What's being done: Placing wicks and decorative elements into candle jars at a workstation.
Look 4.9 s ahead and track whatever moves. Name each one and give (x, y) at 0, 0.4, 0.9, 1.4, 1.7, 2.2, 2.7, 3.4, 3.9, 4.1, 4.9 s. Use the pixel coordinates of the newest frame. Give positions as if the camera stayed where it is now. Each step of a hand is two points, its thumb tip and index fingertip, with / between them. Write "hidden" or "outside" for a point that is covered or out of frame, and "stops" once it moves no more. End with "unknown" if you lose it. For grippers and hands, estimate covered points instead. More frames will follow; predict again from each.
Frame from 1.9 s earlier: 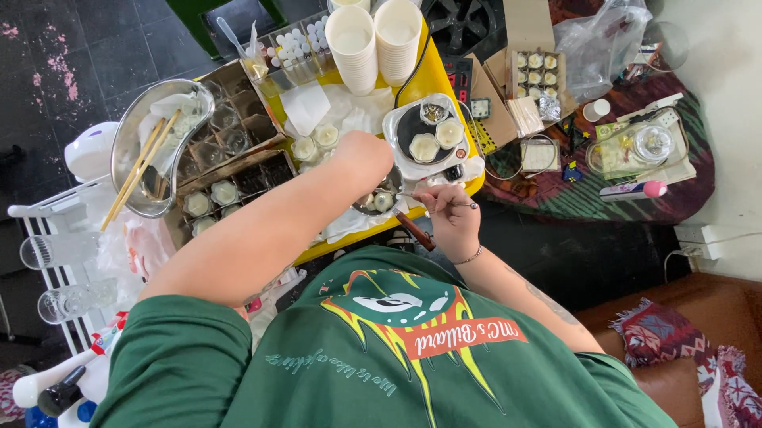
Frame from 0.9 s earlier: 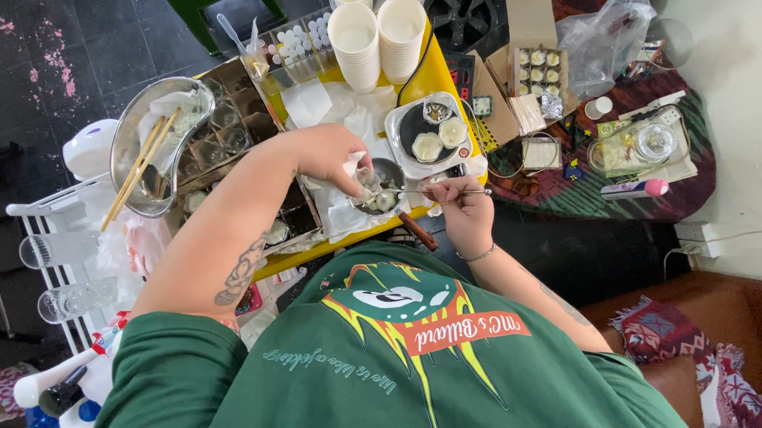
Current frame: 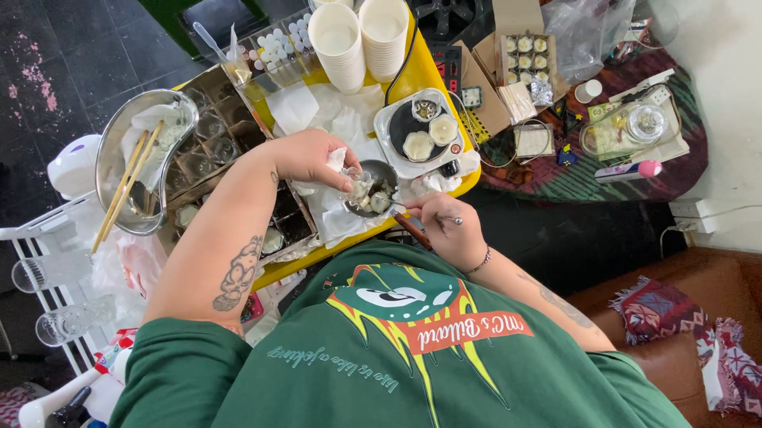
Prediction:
thin metal stirring tool: (419, 210) (415, 230) (393, 236) (422, 226) (431, 228) (437, 227) (434, 227) (438, 230) (439, 228) stops
small emptied glass jar: (358, 187) (353, 177) (354, 177) (345, 176) (337, 176) hidden hidden (351, 139) (404, 117) stops
crumpled white tissue: (338, 160) (333, 156) (332, 156) (324, 155) (315, 153) (320, 213) (324, 208) (332, 147) (386, 119) (385, 121) (382, 141)
left hand: (346, 190)/(354, 174) (338, 188)/(355, 170) (339, 190)/(357, 168) (328, 189)/(353, 168) (322, 187)/(345, 163) (332, 232)/(317, 212) (335, 219)/(320, 195) (354, 162)/(342, 125) (399, 138)/(398, 104) (398, 141)/(398, 106) (397, 156)/(386, 111)
right hand: (418, 210)/(428, 218) (408, 230)/(414, 233) (395, 245)/(402, 241) (416, 225)/(424, 233) (422, 225)/(431, 228) (432, 228)/(439, 232) (428, 225)/(439, 233) (429, 227)/(442, 234) (431, 231)/(447, 239) stops

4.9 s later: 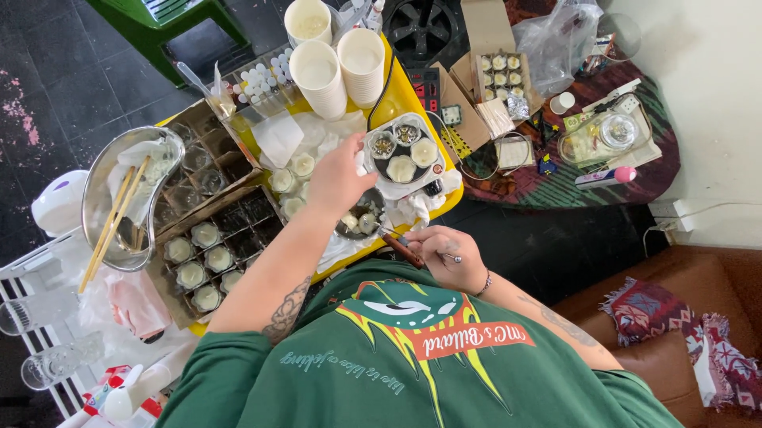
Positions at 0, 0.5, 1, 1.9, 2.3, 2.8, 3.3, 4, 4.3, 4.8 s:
thin metal stirring tool: (420, 244) (423, 245) (424, 247) (422, 247) (421, 248) (420, 241) (420, 216) (399, 220) (392, 222) (373, 237)
small wax-filled glass jar: (401, 169) (401, 169) (399, 168) (398, 170) (400, 173) (370, 190) (313, 238) (334, 235) stops
crumpled white tissue: (361, 163) (379, 178) (382, 181) (385, 184) (387, 183) (352, 201) (300, 248) (324, 241) stops
left hand: (376, 177)/(363, 135) (403, 191)/(379, 165) (408, 187)/(381, 172) (408, 191)/(383, 159) (406, 190)/(390, 161) (382, 205)/(358, 179) (328, 245)/(303, 222) (347, 243)/(326, 221) stops
right hand: (416, 246)/(429, 253) (416, 246)/(431, 253) (417, 247)/(432, 254) (415, 249)/(430, 255) (414, 249)/(429, 256) (416, 245)/(430, 252) (421, 216)/(432, 222) (404, 216)/(419, 220) (395, 219)/(409, 222) (372, 236)/(387, 244)

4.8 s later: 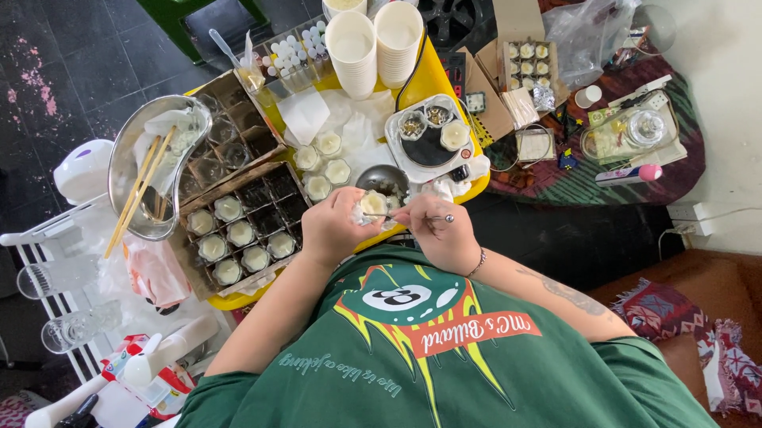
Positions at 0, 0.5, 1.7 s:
right hand: (405, 216)/(422, 224) (404, 231)/(416, 238) (405, 225)/(414, 231)

